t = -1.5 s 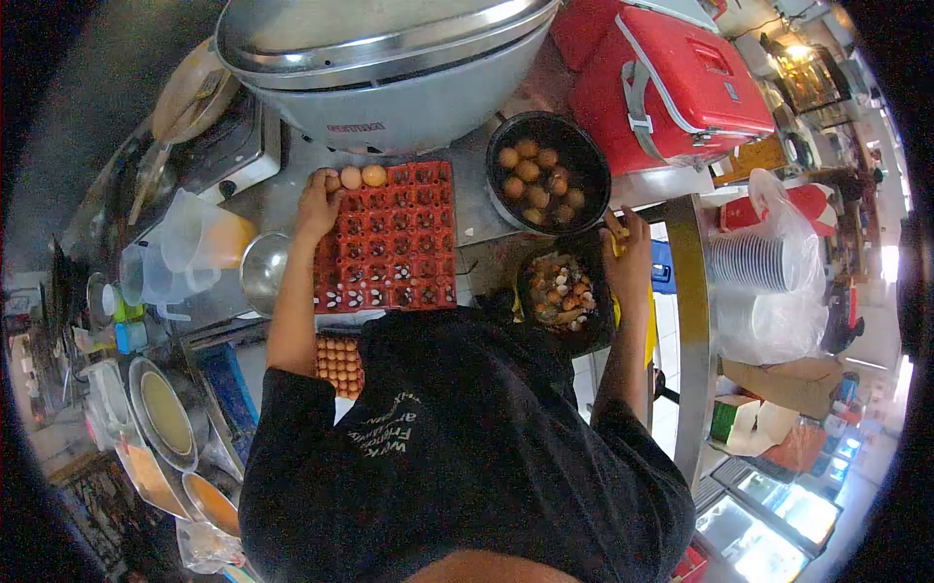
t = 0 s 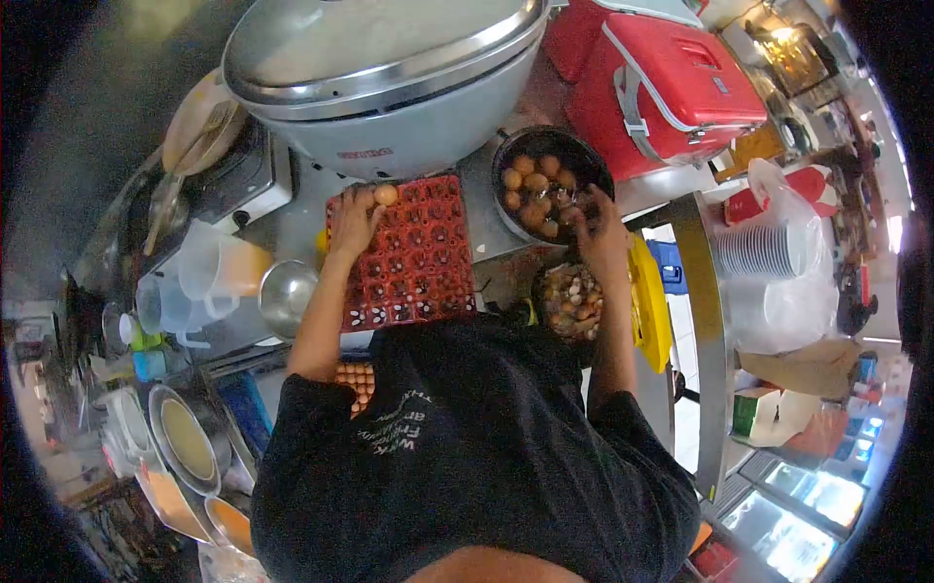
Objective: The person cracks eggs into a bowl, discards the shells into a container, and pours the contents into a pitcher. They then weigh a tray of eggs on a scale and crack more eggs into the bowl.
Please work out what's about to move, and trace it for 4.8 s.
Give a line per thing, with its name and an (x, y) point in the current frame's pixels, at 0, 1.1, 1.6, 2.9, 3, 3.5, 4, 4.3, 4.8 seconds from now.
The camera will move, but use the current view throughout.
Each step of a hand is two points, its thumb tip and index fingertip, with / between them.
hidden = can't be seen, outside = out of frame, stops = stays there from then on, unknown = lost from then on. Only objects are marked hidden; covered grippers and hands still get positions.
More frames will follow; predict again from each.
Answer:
brown egg: (385, 194) (392, 232) (440, 299) (504, 262) (526, 249) hidden hidden hidden hidden
left hand: (383, 210)/(369, 188) (396, 241)/(383, 218) (442, 274)/(443, 265) (504, 276)/(495, 242) (504, 274)/(500, 247) (447, 289)/(448, 278) (411, 303)/(407, 292) (403, 307)/(396, 298) (372, 392)/(375, 393)
right hand: (578, 214)/(592, 188) (483, 268)/(487, 233) (559, 211)/(562, 182) (524, 274)/(522, 246) (541, 262)/(542, 234) (568, 201)/(572, 182) (576, 201)/(581, 184) (670, 153)/(677, 132) (593, 339)/(595, 336)

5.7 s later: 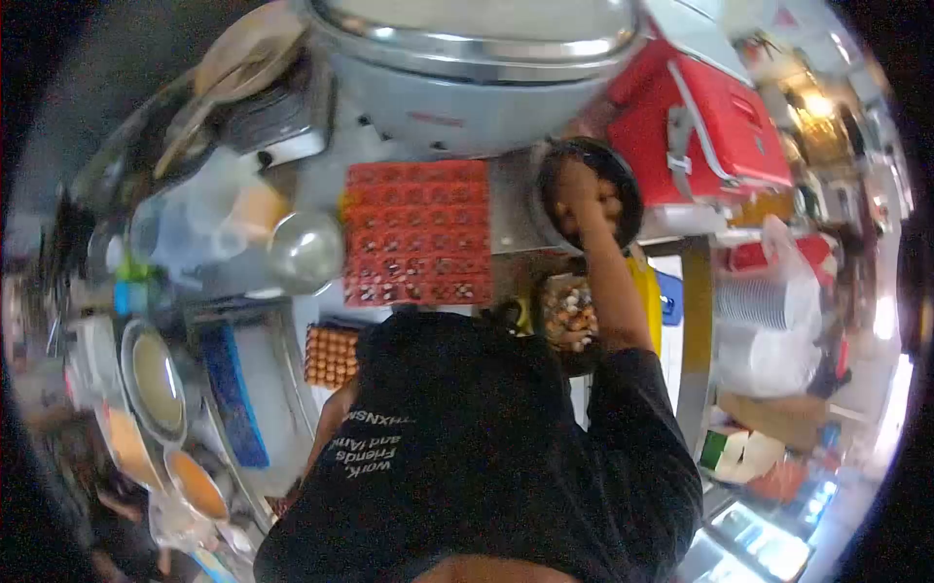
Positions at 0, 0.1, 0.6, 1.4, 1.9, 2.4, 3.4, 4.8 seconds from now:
brown egg: hidden hidden hidden (572, 176) (525, 252) (292, 252) (294, 266) (291, 262)
left hand: (351, 369)/(357, 367) (341, 363)/(348, 360) (322, 341)/(325, 337) (314, 336)/(323, 341) (281, 321)/(281, 316) (295, 267)/(287, 240) (297, 271)/(285, 248) (294, 276)/(282, 250)
right hand: (563, 175)/(567, 166) (561, 177)/(566, 170) (554, 182)/(565, 168) (566, 178)/(583, 158) (518, 258)/(528, 242) (291, 213)/(284, 247) (283, 235)/(293, 268) (281, 239)/(300, 268)

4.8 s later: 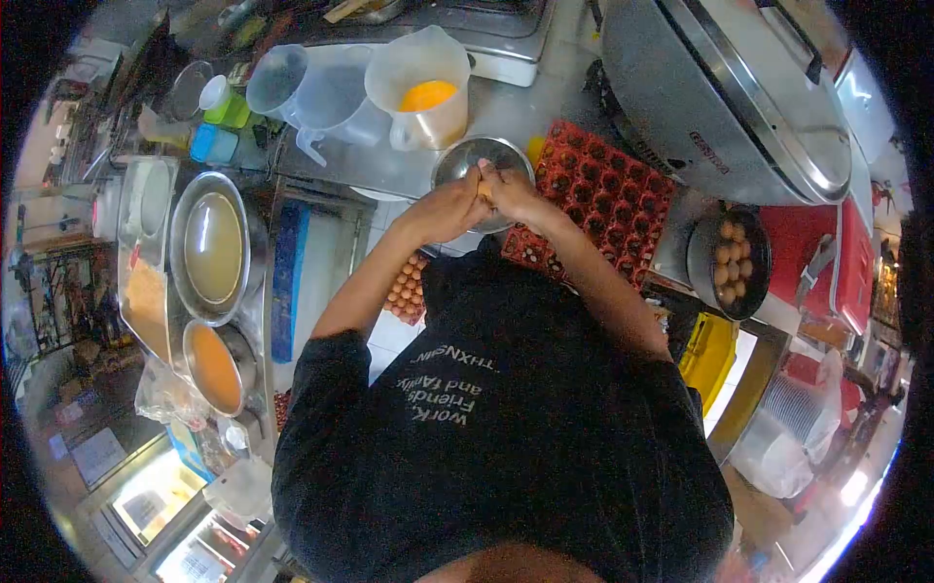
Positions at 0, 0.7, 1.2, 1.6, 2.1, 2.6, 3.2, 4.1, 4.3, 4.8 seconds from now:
brown egg: (483, 189) (481, 190) (475, 189) (492, 151) hidden hidden hidden hidden hidden hidden
brown egg: hidden hidden hidden hidden hidden hidden hidden (705, 267) (665, 256) (586, 239)
left hand: (490, 210)/(476, 171) (487, 207)/(474, 174) (476, 201)/(471, 172) (483, 168)/(487, 127) (452, 202)/(450, 195) (414, 214)/(441, 211) (445, 231)/(435, 219) (718, 247)/(715, 259) (675, 241)/(679, 254) (593, 201)/(598, 201)
right hand: (483, 161)/(481, 198) (480, 162)/(480, 198) (470, 167)/(486, 188) (507, 145)/(494, 153) (677, 369)/(698, 365) (728, 256)/(746, 245) (737, 270)/(757, 256) (702, 286)/(715, 266) (697, 288)/(703, 271) (681, 294)/(697, 279)

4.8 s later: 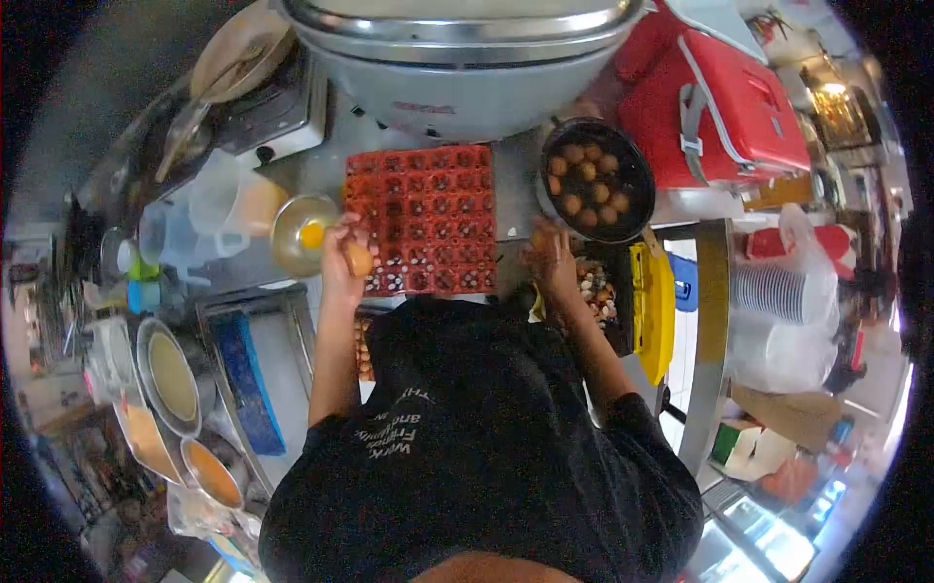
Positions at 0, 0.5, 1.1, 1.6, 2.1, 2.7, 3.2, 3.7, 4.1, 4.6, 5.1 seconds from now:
brown egg: (358, 258) hidden hidden hidden (468, 270) (441, 212) (277, 236) (441, 276) hidden hidden hidden
brown egg: (541, 242) (358, 234) (283, 237) (295, 226) hidden hidden hidden hidden hidden hidden hidden
left hand: (342, 225)/(355, 219) (352, 258)/(338, 223) (287, 247)/(276, 238) (281, 243)/(242, 203) (484, 284)/(467, 220) (374, 260)/(367, 226) (282, 246)/(269, 224) (315, 236)/(298, 202) (464, 260)/(463, 238) (426, 288)/(422, 277) (405, 282)/(401, 272)
right hand: (535, 247)/(543, 223) (350, 204)/(345, 211) (260, 223)/(294, 230) (293, 230)/(293, 221) (486, 298)/(509, 258) (445, 202)/(437, 189) (259, 221)/(291, 231) (423, 282)/(421, 250) (621, 245)/(642, 231) (582, 187)/(588, 166) (592, 186)/(604, 165)

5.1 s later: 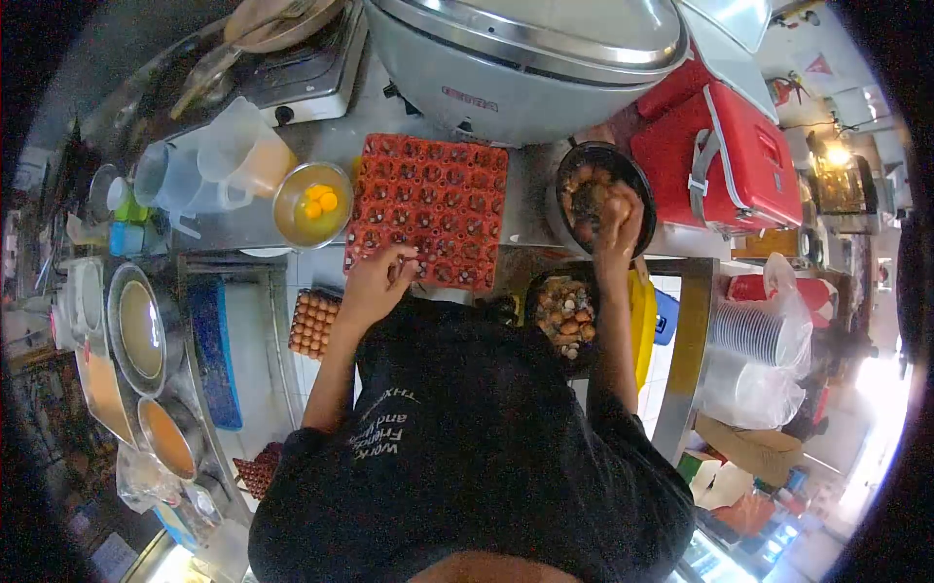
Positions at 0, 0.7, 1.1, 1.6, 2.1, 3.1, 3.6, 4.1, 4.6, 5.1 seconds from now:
brown egg: (617, 208) (352, 204) (286, 200) (465, 224) hidden hidden hidden hidden hidden hidden
brown egg: hidden hidden hidden hidden hidden (616, 192) (416, 240) (299, 235) (318, 230) (338, 226)
brown egg: hidden hidden hidden hidden hidden hidden (464, 249) (534, 244) (313, 196) (275, 196)
left hand: (415, 265)/(411, 254) (350, 222)/(341, 184) (284, 214)/(280, 190) (360, 210)/(360, 173) (479, 271)/(480, 256) (447, 259)/(446, 247) (414, 227)/(426, 220) (304, 211)/(313, 196) (323, 210)/(308, 173) (278, 206)/(271, 184)
right hand: (611, 205)/(623, 188) (350, 186)/(349, 198) (272, 186)/(302, 194) (455, 230)/(467, 204) (608, 221)/(618, 211) (602, 194)/(623, 182) (448, 235)/(448, 224) (526, 241)/(542, 228) (303, 173)/(315, 191) (263, 192)/(282, 190)

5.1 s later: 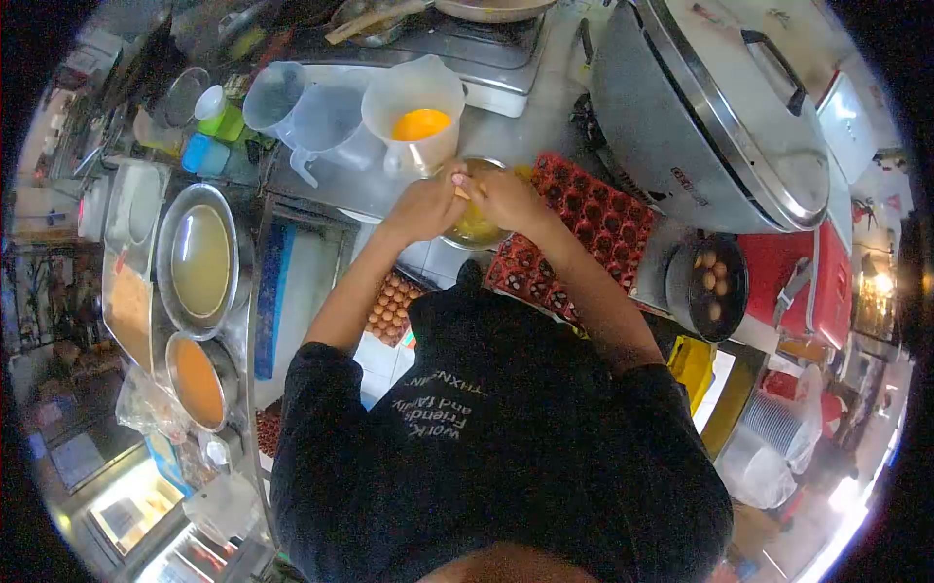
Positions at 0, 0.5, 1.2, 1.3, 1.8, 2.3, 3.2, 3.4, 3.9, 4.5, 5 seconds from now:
brown egg: (527, 246) (548, 249) (646, 301) (632, 291) (498, 209) (502, 187) hidden hidden hidden hidden hidden
brown egg: hidden hidden hidden hidden hidden hidden hidden hidden (726, 305) (621, 254) (475, 195)
left hand: (463, 199)/(458, 170) (550, 234)/(551, 204) (621, 271)/(617, 251) (597, 263)/(595, 245) (502, 221)/(492, 190) (509, 209)/(504, 150) (648, 322)/(646, 305) (608, 311)/(603, 297) (594, 280)/(598, 267) (563, 273)/(569, 240) (480, 207)/(476, 171)
right hand: (458, 180)/(467, 182) (655, 331)/(665, 323) (633, 299)/(647, 287) (632, 302)/(642, 289) (496, 172)/(494, 189) (515, 186)/(504, 178) (701, 291)/(717, 279) (709, 295)/(719, 284) (718, 300)/(733, 287) (636, 245)/(630, 222) (470, 159)/(472, 186)

